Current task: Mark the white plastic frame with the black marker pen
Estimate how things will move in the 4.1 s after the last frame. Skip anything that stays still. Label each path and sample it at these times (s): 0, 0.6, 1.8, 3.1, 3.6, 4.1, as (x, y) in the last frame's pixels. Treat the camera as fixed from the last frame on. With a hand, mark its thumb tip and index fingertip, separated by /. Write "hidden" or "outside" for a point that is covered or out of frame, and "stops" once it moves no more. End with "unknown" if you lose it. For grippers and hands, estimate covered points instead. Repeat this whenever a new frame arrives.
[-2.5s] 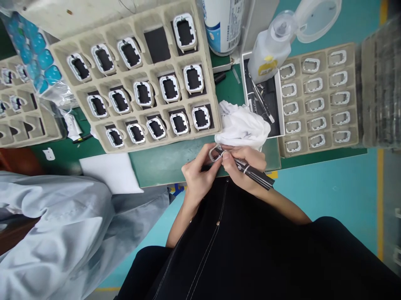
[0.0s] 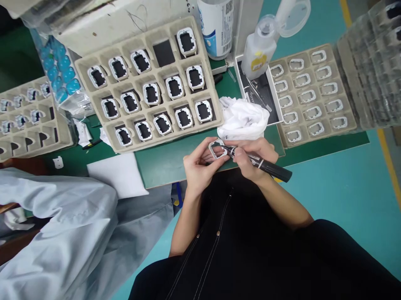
white plastic frame: (218, 149) (217, 149) (220, 147) (217, 150) (164, 45) (168, 31)
black marker pen: (261, 164) (263, 173) (260, 170) hidden (276, 166) (289, 166)
left hand: (232, 159)/(217, 139) (233, 161)/(216, 140) (226, 153)/(218, 139) (229, 158)/(214, 141) (180, 59)/(159, 32) (141, 84)/(138, 8)
right hand: (234, 148)/(240, 156) (237, 158)/(241, 165) (233, 156)/(238, 161) unknown

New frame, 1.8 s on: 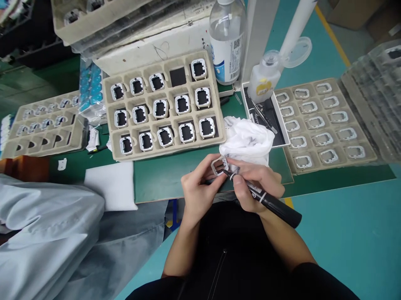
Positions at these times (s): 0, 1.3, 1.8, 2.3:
white plastic frame: (220, 166) (216, 168) (179, 72) (173, 50)
black marker pen: (263, 197) hidden (283, 195) (298, 196)
left hand: (226, 173)/(219, 157) (228, 178)/(214, 158) (191, 83)/(176, 62) (137, 92)/(150, 33)

